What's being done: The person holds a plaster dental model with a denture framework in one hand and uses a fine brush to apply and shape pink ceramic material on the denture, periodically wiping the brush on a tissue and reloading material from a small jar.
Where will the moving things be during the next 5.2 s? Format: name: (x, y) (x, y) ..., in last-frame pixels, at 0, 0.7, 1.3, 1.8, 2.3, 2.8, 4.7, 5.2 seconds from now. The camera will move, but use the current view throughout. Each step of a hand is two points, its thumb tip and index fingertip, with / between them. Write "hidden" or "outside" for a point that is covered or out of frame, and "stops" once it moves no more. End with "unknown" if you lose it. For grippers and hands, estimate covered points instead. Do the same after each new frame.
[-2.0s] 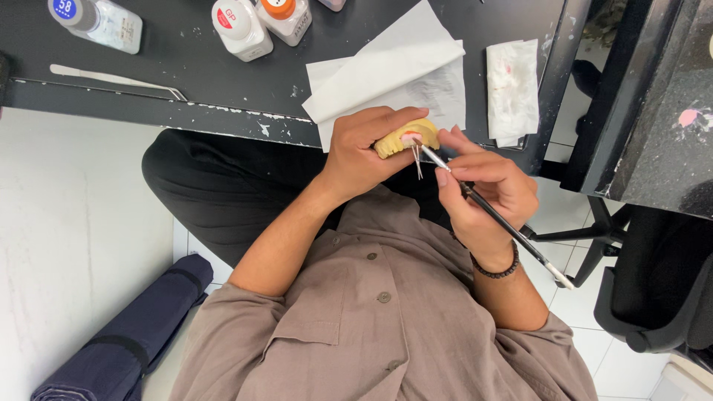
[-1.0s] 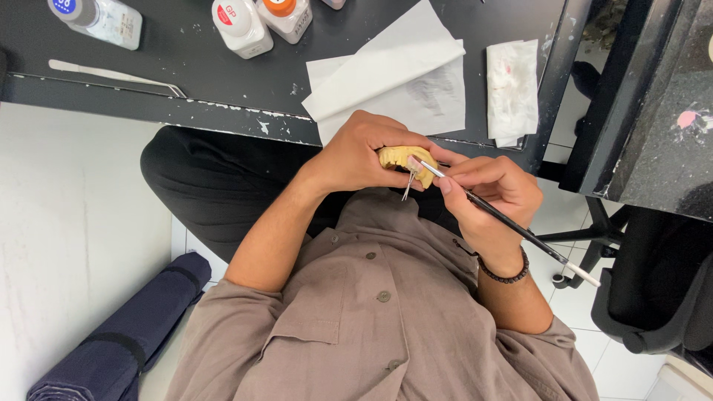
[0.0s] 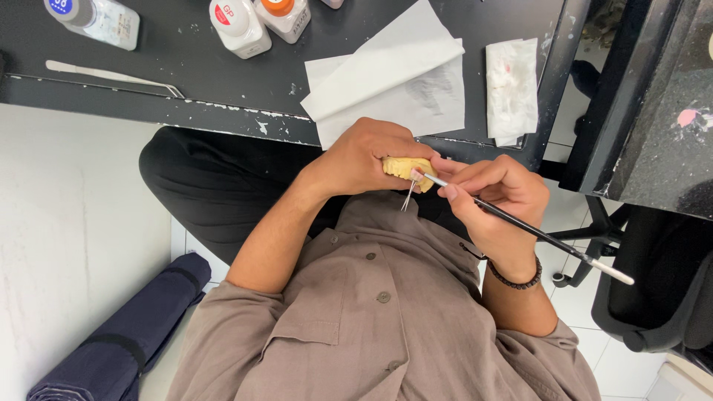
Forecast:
yellow plaster dental model with denture: (409, 170) (410, 171) (408, 170) (408, 171) (399, 130) (413, 100) (385, 106) (381, 111)
fine black brush with white end: (524, 226) (519, 232) (517, 233) (514, 235) (521, 215) (496, 215) hidden hidden
left hand: (420, 188)/(435, 159) (421, 190)/(433, 163) (420, 191)/(432, 160) (418, 191)/(433, 159) (427, 154)/(426, 107) (425, 144)/(386, 68) (387, 129)/(364, 74) (382, 133)/(362, 79)
right hand: (450, 181)/(467, 189) (443, 186)/(459, 195) (444, 187)/(459, 193) (440, 188)/(457, 194) (492, 169)/(496, 164) (441, 180)/(484, 178) unknown

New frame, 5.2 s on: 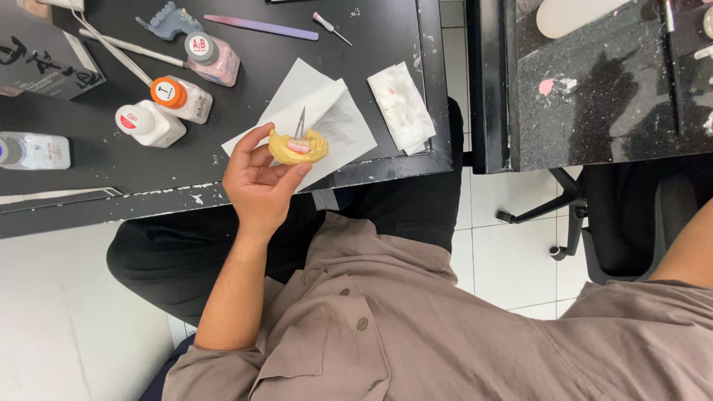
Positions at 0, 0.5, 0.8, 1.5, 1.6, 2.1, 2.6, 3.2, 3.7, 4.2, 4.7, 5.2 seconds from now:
yellow plaster dental model with denture: (297, 146) (294, 141) (296, 140) (303, 140) (306, 140) (311, 142) stops
fine black brush with white end: hidden hidden (467, 178) (464, 181) (457, 184) (410, 178) (415, 182) (414, 185) (411, 188) (410, 193) (387, 193) (377, 202)
left hand: (305, 164)/(272, 124) (301, 158)/(266, 118) (303, 156)/(269, 115) (313, 160)/(274, 125) (317, 161)/(277, 126) (324, 160)/(284, 127) (327, 162)/(287, 129) (327, 161)/(287, 129) (327, 161)/(286, 130) (326, 161)/(285, 131) (325, 160)/(284, 135) (327, 162)/(285, 141)

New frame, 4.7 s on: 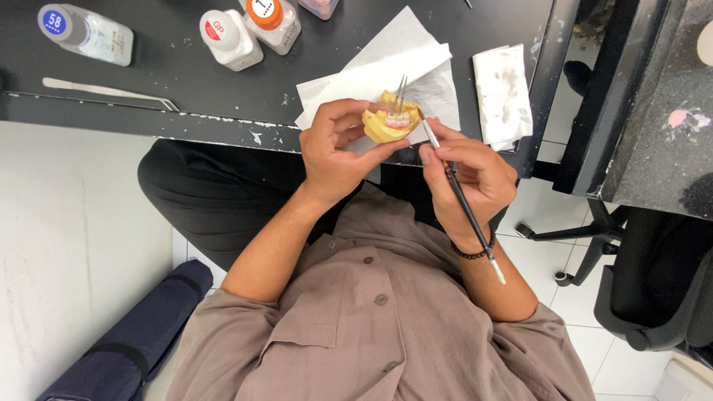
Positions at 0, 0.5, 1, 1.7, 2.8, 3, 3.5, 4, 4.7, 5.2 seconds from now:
fine black brush with white end: (461, 197) (447, 203) (442, 208) (434, 212) (444, 207) (465, 198) (481, 203) (479, 204) (477, 208) (478, 211)
left hand: (398, 141)/(365, 102) (398, 143)/(363, 109) (398, 143)/(364, 112) (397, 142)/(364, 112) (401, 144)/(365, 109) (401, 147)/(374, 96) (399, 143)/(385, 97) (395, 143)/(385, 105) stops
right hand: (425, 149)/(443, 148) (413, 154)/(430, 158) (409, 155)/(427, 162) (403, 160)/(421, 163) (413, 160)/(430, 162) (434, 153)/(450, 154) (436, 153)/(451, 162) (428, 148)/(442, 161) (426, 150)/(439, 165) (426, 152)/(440, 166)

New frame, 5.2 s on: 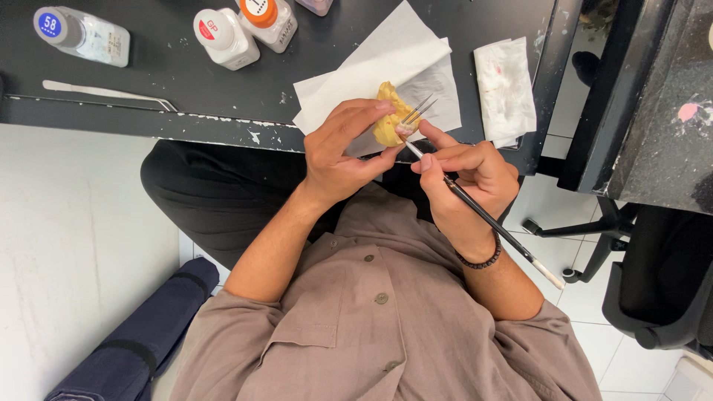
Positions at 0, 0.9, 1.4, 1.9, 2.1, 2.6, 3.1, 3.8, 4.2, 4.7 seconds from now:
yellow plaster dental model with denture: (396, 116) (373, 129) (372, 126) (380, 123) (382, 122) (384, 121) (387, 117) stops
fine black brush with white end: (480, 211) hidden hidden hidden (573, 207) (535, 200) (516, 199) (479, 197) (486, 188) (482, 193)
left hand: (396, 141)/(384, 104) (379, 151)/(356, 96) (375, 149)/(352, 96) (384, 145)/(361, 90) (385, 143)/(364, 88) (388, 143)/(365, 88) (391, 140)/(369, 84) (394, 139)/(381, 78) (395, 138)/(383, 79) (395, 140)/(384, 84)

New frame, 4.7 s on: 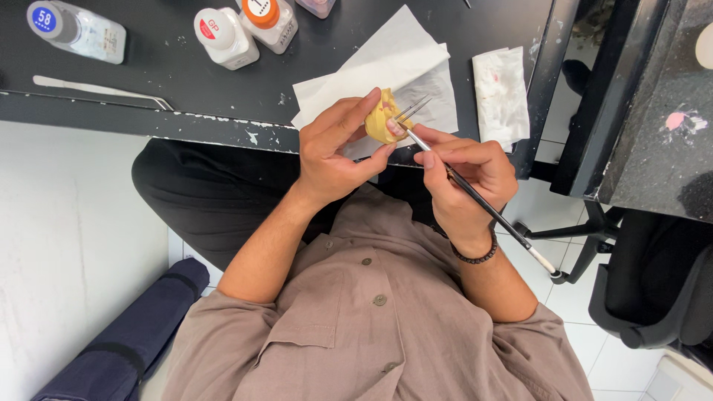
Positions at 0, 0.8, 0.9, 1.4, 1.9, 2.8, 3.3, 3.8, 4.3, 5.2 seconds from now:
fine black brush with white end: (476, 196) (463, 203) (462, 203) (466, 204) (472, 207) (475, 210) (472, 211) stops
right hand: (428, 151)/(445, 154) (414, 158)/(431, 160) (412, 158)/(429, 159) (413, 160)/(429, 162) (416, 161)/(432, 165) (417, 162)/(435, 167) stops

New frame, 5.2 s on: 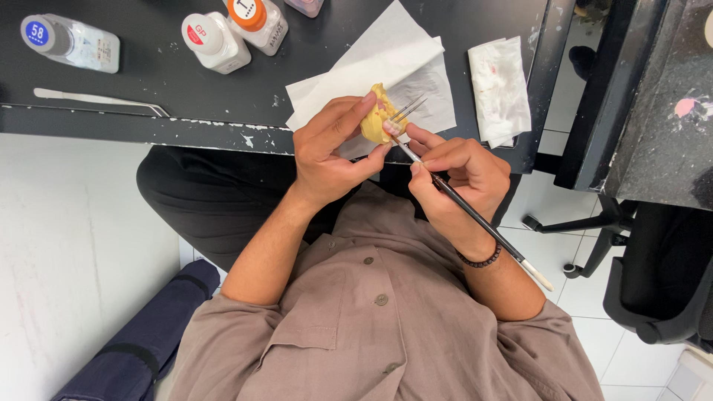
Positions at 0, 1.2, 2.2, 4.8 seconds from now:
left hand: (384, 141)/(375, 91) (385, 142)/(368, 83) (386, 142)/(370, 84) (374, 139)/(358, 79)
right hand: (414, 160)/(431, 168) (409, 164)/(429, 169) (420, 160)/(439, 167) outside

